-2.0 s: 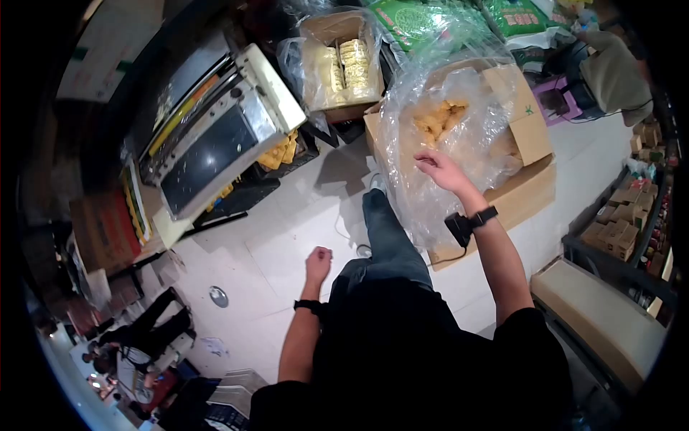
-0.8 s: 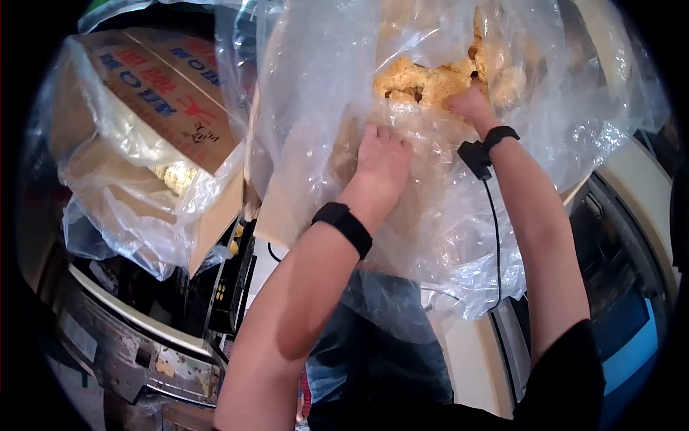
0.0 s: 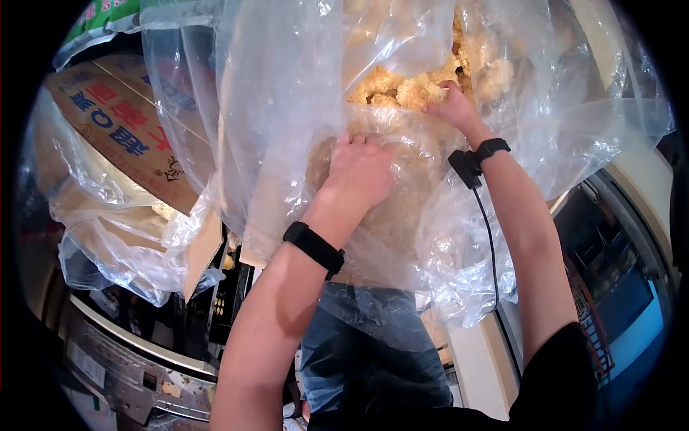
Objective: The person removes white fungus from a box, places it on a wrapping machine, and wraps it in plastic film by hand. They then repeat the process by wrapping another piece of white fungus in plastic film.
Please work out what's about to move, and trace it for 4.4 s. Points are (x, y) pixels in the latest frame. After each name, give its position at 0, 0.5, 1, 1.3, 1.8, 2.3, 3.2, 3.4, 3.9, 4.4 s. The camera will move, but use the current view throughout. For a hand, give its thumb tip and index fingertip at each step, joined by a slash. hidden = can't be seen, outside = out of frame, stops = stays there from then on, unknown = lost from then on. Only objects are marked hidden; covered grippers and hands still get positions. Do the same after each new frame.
pale dried white fungus: (424, 91) (395, 104) (373, 110) (374, 116) (402, 144) outside outside outside outside outside
golden dried white fungus: hidden hidden hidden hidden (436, 86) (541, 176) hidden hidden outside outside
left hand: (386, 170)/(387, 145) (374, 70)/(377, 86) (368, 99)/(357, 109) (381, 109)/(363, 104) (402, 153)/(366, 124) outside outside outside outside outside
right hand: (426, 105)/(443, 85) (423, 121)/(410, 85) (428, 80)/(445, 75) (437, 47)/(430, 52) (446, 68)/(449, 71) (550, 210)/(577, 140) unknown

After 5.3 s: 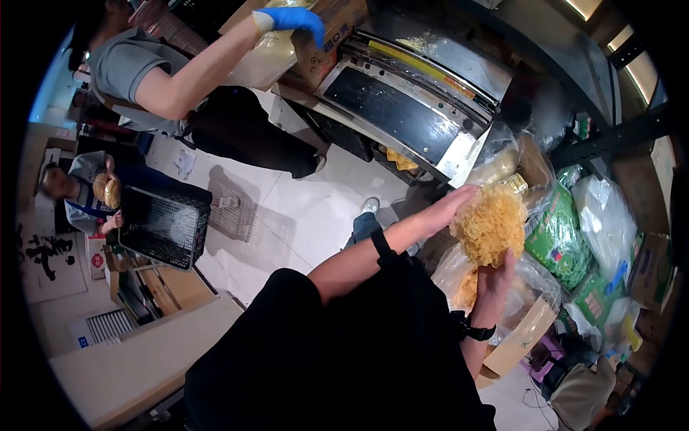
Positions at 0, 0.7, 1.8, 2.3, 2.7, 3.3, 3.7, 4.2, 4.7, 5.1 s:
pale dried white fungus: (467, 222) (499, 226) (514, 249) (473, 306) (426, 384) outside outside outside (374, 430) (375, 426)
golden dried white fungus: (493, 224) (514, 248) (525, 273) (483, 328) (428, 409) outside outside outside outside outside
left hand: (472, 189)/(483, 187) (490, 195)/(498, 195) (443, 280)/(437, 272) (242, 299)/(208, 292) (203, 323)/(182, 292) (235, 406)/(228, 387) (233, 404)/(230, 396) (227, 371)/(224, 365) (233, 358)/(231, 355) (243, 361)/(241, 359)
right hand: (511, 247)/(505, 227) (529, 260)/(514, 226) (527, 280)/(511, 249) (483, 340)/(490, 303) (424, 424)/(444, 388) outside outside outside outside outside

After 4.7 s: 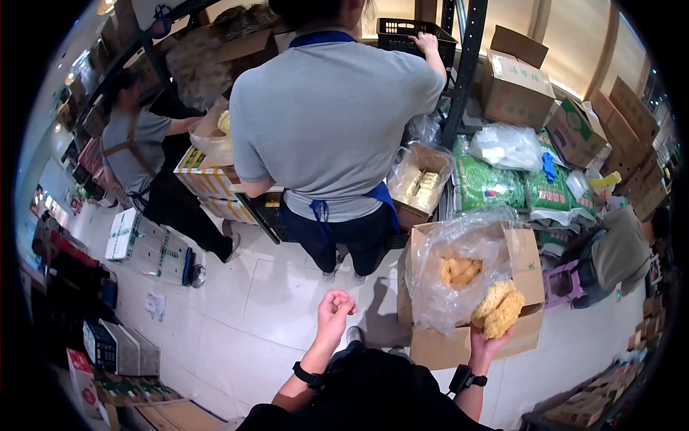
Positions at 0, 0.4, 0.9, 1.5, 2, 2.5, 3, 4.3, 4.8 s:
pale dried white fungus: (493, 303) (491, 304) (498, 315) (503, 317) (498, 316) (495, 315) (492, 319) (446, 320) (369, 346)
golden dried white fungus: (504, 315) (503, 313) (510, 323) (513, 322) (509, 320) (506, 320) (505, 320) (458, 330) (389, 347)
left hand: (351, 296)/(348, 296) (359, 302)/(356, 302) (386, 311)/(384, 309) (409, 316)/(405, 313) (407, 317)/(403, 316) (398, 318)/(395, 316) (391, 326)/(388, 325) (339, 358)/(336, 357) (314, 364)/(314, 362)
right hand: (516, 321)/(503, 303) (517, 323)/(503, 304) (523, 331)/(510, 316) (527, 330)/(514, 315) (523, 328)/(511, 314) (520, 328)/(508, 314) (514, 325)/(502, 313) (479, 327)/(459, 314) (410, 343)/(394, 335)

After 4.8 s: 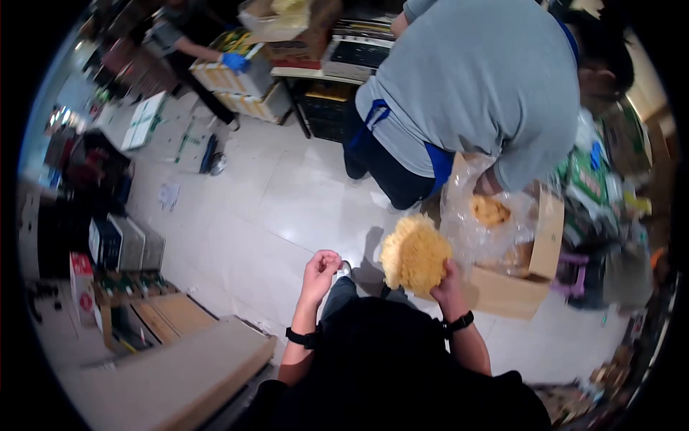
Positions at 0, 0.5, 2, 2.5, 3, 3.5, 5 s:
pale dried white fungus: (401, 250) (409, 256) (441, 286) (443, 284) (452, 283) (493, 321) hidden
golden dried white fungus: (421, 256) (413, 265) (441, 295) (445, 292) (448, 295) (494, 331) (593, 267)
left hand: (340, 257)/(340, 255) (334, 238)/(335, 238) unknown
right hand: (446, 257)/(428, 246) (441, 279)/(425, 257) (464, 312)/(453, 288) (468, 309)/(455, 283) (472, 313)/(459, 286) (508, 346)/(498, 327) (603, 266)/(595, 260)

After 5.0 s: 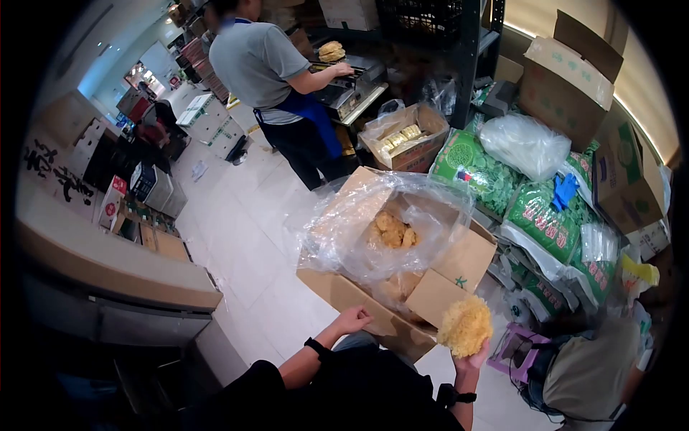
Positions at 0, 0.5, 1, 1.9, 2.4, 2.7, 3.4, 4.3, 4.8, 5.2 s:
left hand: (371, 316)/(367, 314) (362, 305)/(358, 306) (362, 304)/(358, 304) (359, 309)/(355, 309) (358, 310)/(355, 309) (358, 311)/(354, 310) (355, 316)/(352, 316) stops

